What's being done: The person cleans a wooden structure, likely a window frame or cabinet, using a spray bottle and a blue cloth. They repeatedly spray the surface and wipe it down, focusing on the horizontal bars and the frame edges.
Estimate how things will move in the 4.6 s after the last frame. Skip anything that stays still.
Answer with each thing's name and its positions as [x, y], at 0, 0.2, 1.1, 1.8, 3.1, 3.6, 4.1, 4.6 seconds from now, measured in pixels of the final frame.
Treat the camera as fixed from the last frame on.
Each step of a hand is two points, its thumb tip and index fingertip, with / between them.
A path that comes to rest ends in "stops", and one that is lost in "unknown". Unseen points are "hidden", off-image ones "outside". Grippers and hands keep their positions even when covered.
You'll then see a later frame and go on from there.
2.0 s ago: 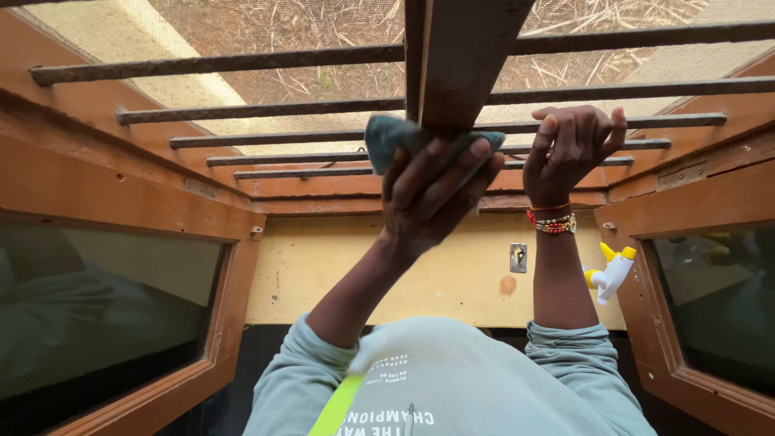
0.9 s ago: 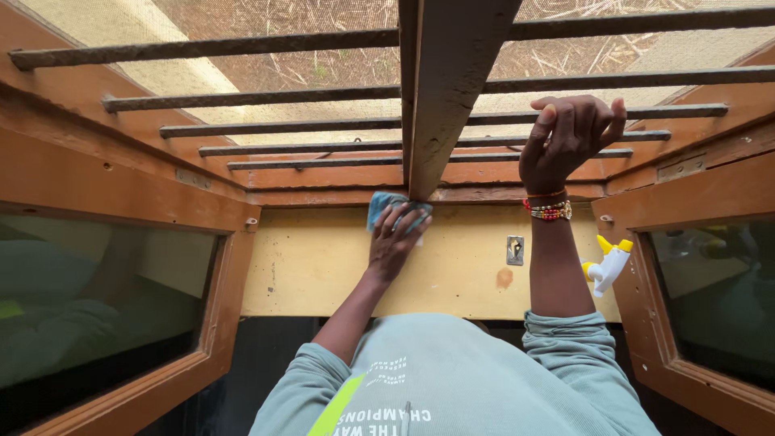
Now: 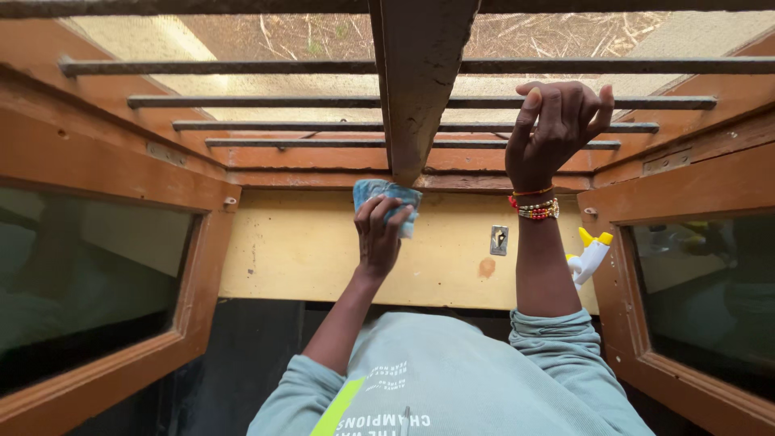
blue cloth: [387, 201] [388, 189] [389, 167] [386, 205] [399, 210] [388, 225] stops
spray bottle with white and yellow trigger: [584, 260] [584, 260] [584, 260] [584, 260] [564, 259] [576, 263] [514, 260] [511, 266]
left hand: [402, 214]/[410, 207] [416, 200]/[417, 204] [420, 184]/[418, 188] [405, 213]/[399, 212] [397, 220]/[400, 203] [379, 217]/[375, 210] [379, 214]/[372, 214] [372, 215]/[372, 214]
right hand: [539, 89]/[525, 97] [540, 91]/[528, 96] [537, 96]/[530, 102] [483, 233]/[480, 217] [543, 251]/[572, 227] [550, 242]/[576, 222] [478, 251]/[505, 229] [475, 248]/[498, 234]

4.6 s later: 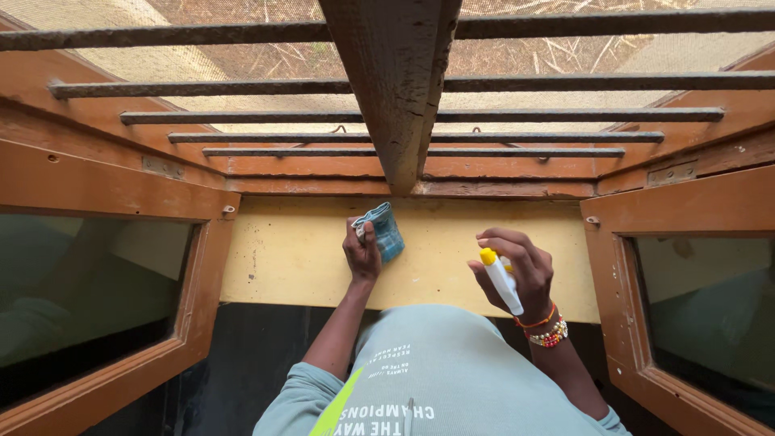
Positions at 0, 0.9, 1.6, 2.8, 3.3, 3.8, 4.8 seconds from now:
spray bottle with white and yellow trigger: [501, 279] [482, 268] [502, 265] [526, 269] [557, 268] [593, 263] [509, 258]
right hand: [467, 258]/[489, 244] [463, 259]/[478, 247] [478, 246]/[495, 238] [503, 247]/[520, 238] [532, 242]/[549, 232] [591, 231]/[601, 231] [491, 247]/[503, 248]

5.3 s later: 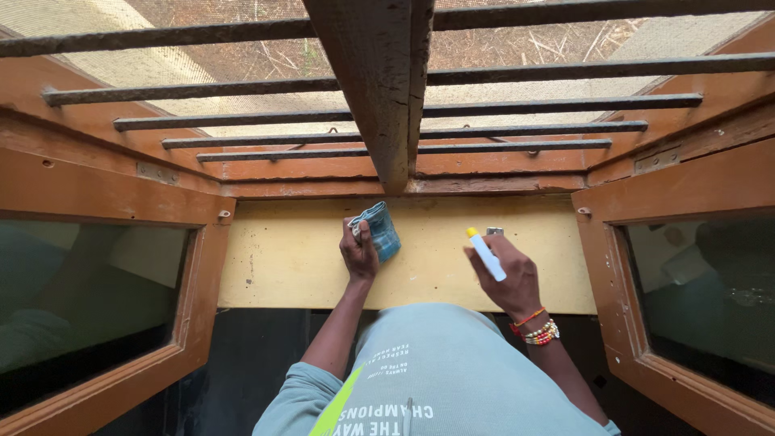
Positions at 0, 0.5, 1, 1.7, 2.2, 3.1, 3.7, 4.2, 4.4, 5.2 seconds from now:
blue cloth: [379, 230] [379, 231] [379, 230] [378, 229] [378, 229] [380, 229] [379, 229] [377, 230] [375, 213] [385, 220]
spray bottle with white and yellow trigger: [487, 256] [515, 241] [551, 239] [497, 251] [513, 244] [583, 261] [565, 251] [481, 254] [411, 247] [299, 226]
left hand: [364, 222]/[365, 223] [363, 223]/[365, 223] [363, 223]/[365, 224] [363, 222]/[365, 223] [363, 222]/[365, 224] [363, 223]/[364, 224] [363, 221]/[364, 223] [364, 222]/[365, 223] [373, 231]/[370, 224] [381, 217]/[372, 221]
right hand: [467, 250]/[479, 246] [499, 232]/[512, 235] [535, 224]/[545, 231] [479, 245]/[493, 243] [499, 238]/[512, 243] [569, 249]/[604, 234] [525, 247]/[559, 232] [448, 260]/[460, 227] [381, 261]/[383, 222] [316, 247]/[315, 216]

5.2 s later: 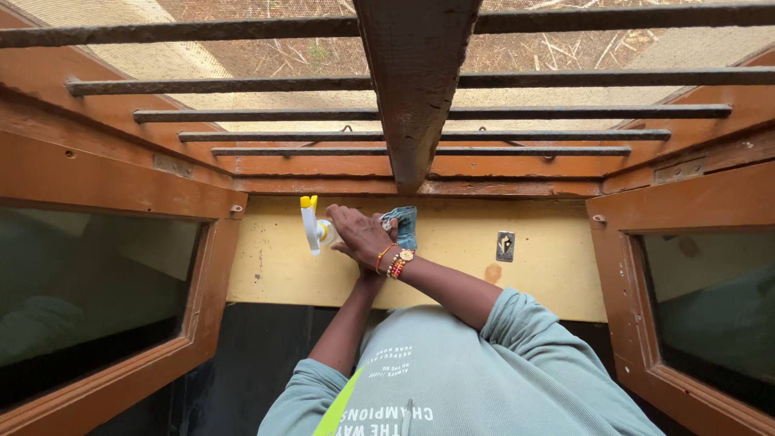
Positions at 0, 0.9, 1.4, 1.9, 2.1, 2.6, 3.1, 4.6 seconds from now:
blue cloth: [401, 225] [487, 220] [487, 193] [450, 194] [484, 190] [449, 195] [471, 147] [483, 141]
left hand: [397, 222]/[388, 225] [457, 221]/[463, 214] [441, 221]/[449, 224] [423, 219]/[423, 227] [428, 221]/[423, 234] [423, 219]/[423, 228] [424, 218]/[419, 207] [424, 219]/[422, 211]
right hand: [332, 249]/[333, 218] [497, 234]/[504, 217] [480, 195]/[507, 173] [437, 205]/[449, 174] [468, 195]/[485, 168] [434, 208]/[450, 175] [451, 152]/[478, 117] [455, 148]/[481, 116]

